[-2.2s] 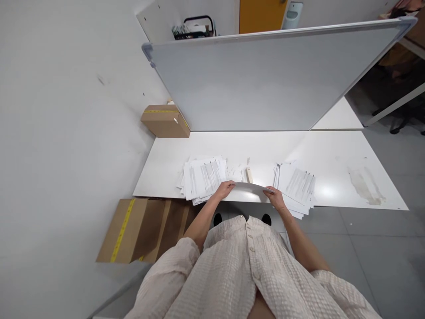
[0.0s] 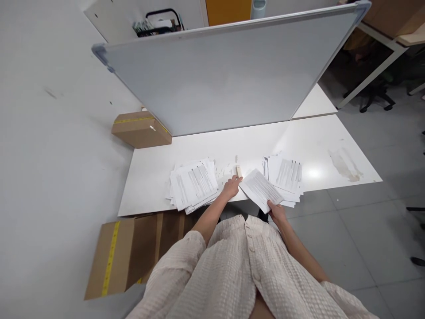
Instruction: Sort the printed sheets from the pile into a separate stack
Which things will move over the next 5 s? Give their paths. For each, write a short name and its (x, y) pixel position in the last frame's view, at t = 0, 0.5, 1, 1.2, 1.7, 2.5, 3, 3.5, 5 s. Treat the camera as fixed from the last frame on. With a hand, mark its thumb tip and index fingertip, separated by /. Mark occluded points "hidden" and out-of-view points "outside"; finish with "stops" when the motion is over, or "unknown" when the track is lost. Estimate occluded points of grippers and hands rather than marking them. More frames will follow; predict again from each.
set of printed sheets: (261, 191) (262, 189) (279, 182) (286, 179) stops
set of printed sheets: (200, 181) (200, 181) (200, 181) (200, 181) (200, 181) (206, 184) (234, 185) (225, 185) (221, 188)
left hand: (235, 187)/(243, 178) (237, 186)/(243, 177) (239, 188)/(243, 176) (237, 189)/(239, 179) (209, 198)/(207, 191) (210, 200)/(214, 197) (205, 198)/(198, 190) (190, 191)/(191, 192) (227, 203)/(233, 198)

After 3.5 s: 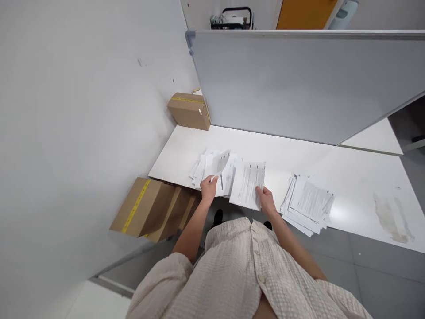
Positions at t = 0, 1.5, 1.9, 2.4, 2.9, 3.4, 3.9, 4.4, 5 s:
set of printed sheets: (248, 184) (246, 186) (257, 183) (266, 191) (265, 194) (269, 190) (266, 191) stops
left hand: (216, 177)/(216, 178) (248, 202)/(255, 200) (239, 187)/(237, 180) (255, 189)/(256, 187) (256, 186)/(256, 188) (261, 186)/(260, 190) (251, 186)/(252, 188) (248, 184)/(248, 184) (249, 181)/(245, 185)
right hand: (257, 187)/(254, 186) (257, 187)/(250, 188) (265, 197)/(260, 192) (275, 196)/(273, 192) (275, 196)/(272, 194) (285, 195)/(289, 186) (284, 201)/(280, 199) (280, 200)/(277, 199) (282, 203)/(284, 210)

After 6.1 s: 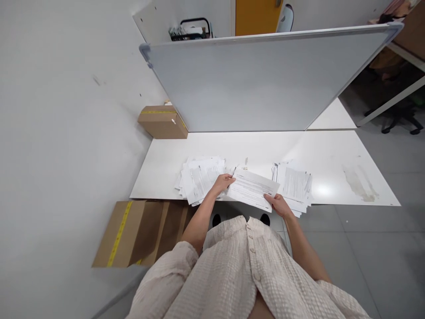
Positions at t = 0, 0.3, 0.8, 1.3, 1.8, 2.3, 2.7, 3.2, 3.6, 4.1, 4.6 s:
set of printed sheets: (253, 189) (258, 188) (266, 199) (267, 196) (267, 193) (294, 183) (292, 179) stops
set of printed sheets with a dark stripe: hidden hidden hidden hidden hidden (211, 174) (209, 177) (209, 178) (227, 186) (243, 185) (240, 186)
left hand: (235, 180)/(234, 181) (236, 190)/(233, 190) (242, 192)/(243, 196) (242, 186)/(248, 180) (243, 188)/(248, 181) (222, 187)/(221, 182) (208, 191)/(207, 189) (212, 192)/(214, 186) (227, 202)/(228, 196) (214, 196)/(215, 194) (207, 186)/(201, 193)
right hand: (266, 196)/(262, 195) (270, 196)/(267, 193) (274, 211)/(274, 211) (270, 209)/(271, 208) (269, 205)/(270, 205) (290, 199)/(291, 204) (254, 198)/(256, 202) (226, 185)/(225, 191) (236, 186)/(237, 189) (249, 186)/(248, 189) (246, 187)/(245, 190)

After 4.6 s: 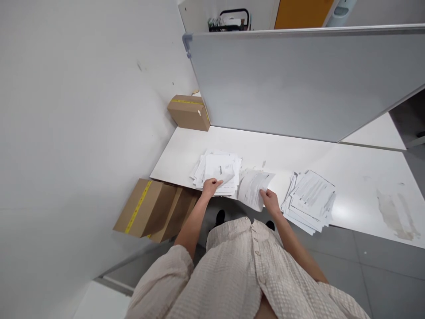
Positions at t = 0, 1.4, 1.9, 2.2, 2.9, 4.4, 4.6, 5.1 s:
set of printed sheets with a dark stripe: (254, 188) (255, 183) (258, 188) (262, 189) (265, 185) (265, 187) (271, 192) (283, 206)
left hand: (221, 181)/(215, 187) (243, 184)/(237, 172) (248, 184)/(251, 177) (250, 183)/(252, 182) (253, 181)/(252, 181) (252, 175)/(246, 181) (255, 180)/(253, 185) (258, 191)/(262, 184)
right hand: (261, 190)/(259, 194) (271, 193)/(265, 189) (270, 195)/(266, 191) (268, 192)/(266, 192) (273, 189)/(271, 185) (275, 196)/(273, 195) (283, 200)/(282, 202) (292, 216)/(293, 219)

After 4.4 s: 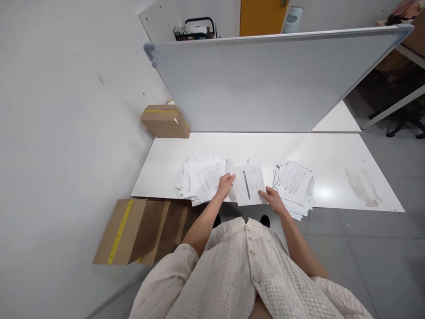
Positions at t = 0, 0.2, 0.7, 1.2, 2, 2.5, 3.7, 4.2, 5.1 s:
set of printed sheets with a dark stripe: (248, 184) (254, 188) (269, 200) (265, 193) (294, 183) (287, 178) (297, 184) stops
set of printed sheets: (207, 177) (207, 177) (207, 177) (207, 177) (207, 177) (207, 177) (209, 177) (225, 189) (242, 187)
left hand: (236, 175)/(232, 182) (241, 179)/(239, 184) (246, 189)/(248, 181) (243, 188)/(249, 181) (221, 190)/(219, 183) (215, 196)/(211, 185) (210, 194)/(211, 191) (227, 207)/(229, 205) (208, 190)/(210, 191)
right hand: (261, 191)/(259, 191) (269, 194)/(268, 196) (280, 207)/(282, 210) (276, 200)/(277, 203) (302, 193)/(307, 193) (288, 190)/(290, 187) (284, 199)/(282, 191) (234, 187)/(231, 190) (249, 190)/(247, 188)

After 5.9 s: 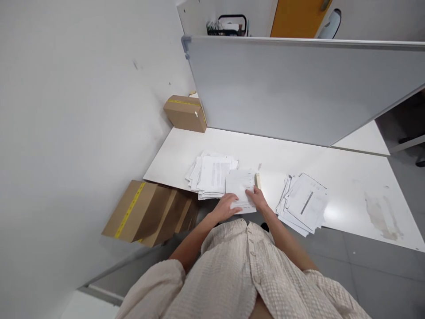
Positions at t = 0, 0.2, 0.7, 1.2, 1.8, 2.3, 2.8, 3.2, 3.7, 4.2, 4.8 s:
set of printed sheets: (240, 190) (244, 188) (255, 190) (256, 190) (265, 184) (262, 194) (261, 199) (283, 212) (277, 203) (282, 202) (309, 202)
left hand: (239, 206)/(237, 200) (230, 188)/(226, 182) (246, 189)/(248, 186) (246, 185)/(247, 183) (246, 190)/(245, 188) (243, 189)/(246, 188) (246, 187)/(246, 188) (251, 190)/(254, 185) (251, 191)/(260, 186) (250, 192)/(258, 185) (228, 193)/(227, 184)
right hand: (247, 190)/(246, 188) (252, 192)/(250, 189) (266, 195)/(265, 192) (265, 194)/(264, 191) (275, 193)/(276, 190) (275, 200)/(272, 196) (273, 210)/(275, 212) (286, 228)/(287, 226) (276, 217)/(278, 217) (282, 217)/(284, 217) (276, 217)/(275, 220)

